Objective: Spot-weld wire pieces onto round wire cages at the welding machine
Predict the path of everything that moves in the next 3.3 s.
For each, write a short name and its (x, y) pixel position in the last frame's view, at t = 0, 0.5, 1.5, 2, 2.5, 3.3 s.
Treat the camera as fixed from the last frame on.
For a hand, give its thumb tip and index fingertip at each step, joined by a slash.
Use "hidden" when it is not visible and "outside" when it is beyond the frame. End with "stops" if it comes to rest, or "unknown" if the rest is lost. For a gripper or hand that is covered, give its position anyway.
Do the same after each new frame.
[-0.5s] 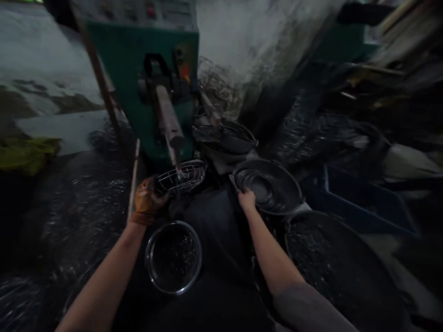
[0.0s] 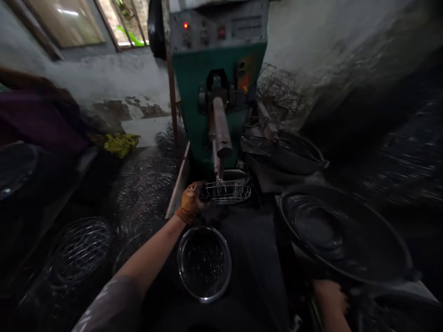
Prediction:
metal pliers: hidden (293, 271) (230, 228) (228, 221) (226, 218) (223, 209)
left hand: (210, 198)/(207, 184) (213, 206)/(210, 192) (210, 209)/(207, 195) (207, 202)/(205, 191) (204, 201)/(203, 188) (210, 194)/(205, 183)

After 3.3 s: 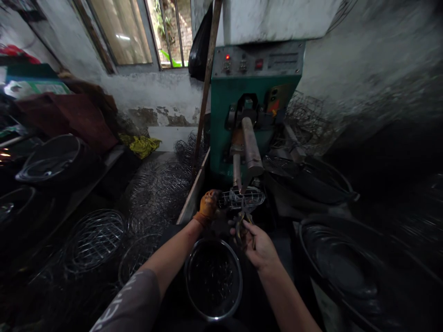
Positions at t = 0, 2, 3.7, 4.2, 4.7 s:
left hand: (226, 207)/(222, 194) (220, 211)/(212, 199) (226, 207)/(220, 189) (230, 206)/(225, 189) (229, 208)/(221, 184)
right hand: (238, 221)/(239, 220) (235, 203)/(235, 202) (259, 202)/(259, 208) (262, 204)/(262, 213) (266, 208)/(266, 216)

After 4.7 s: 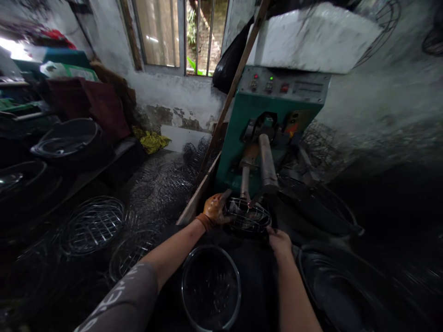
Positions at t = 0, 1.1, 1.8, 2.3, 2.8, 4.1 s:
left hand: (233, 219)/(229, 193) (231, 216)/(229, 199) (226, 216)/(221, 200) (237, 219)/(233, 198) (235, 219)/(229, 195) (230, 216)/(225, 209)
right hand: (270, 225)/(268, 233) (256, 215)/(256, 218) (264, 217)/(262, 220) (270, 224)/(270, 231) (269, 225)/(266, 230) (242, 213)/(244, 216)

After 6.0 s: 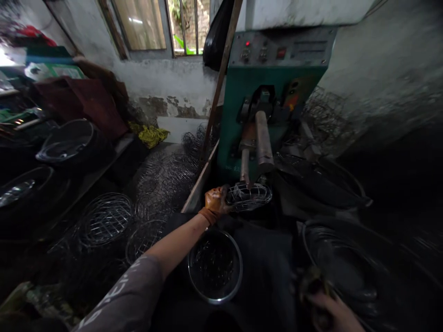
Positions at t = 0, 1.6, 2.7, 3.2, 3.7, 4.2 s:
metal pliers: (313, 288) (238, 217) (248, 217) (247, 218) hidden hidden
right hand: (293, 278)/(292, 271) (232, 213)/(232, 215) (244, 216)/(242, 212) (243, 219)/(239, 209) unknown

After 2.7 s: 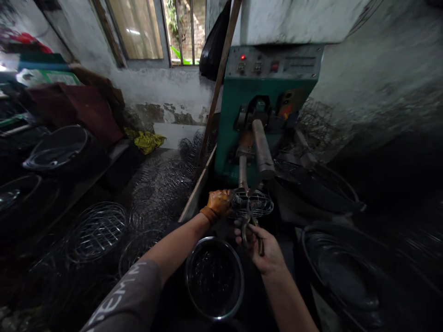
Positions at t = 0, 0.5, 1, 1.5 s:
left hand: (237, 210)/(230, 196) (236, 210)/(232, 190) (226, 218)/(217, 194) (226, 213)/(221, 195)

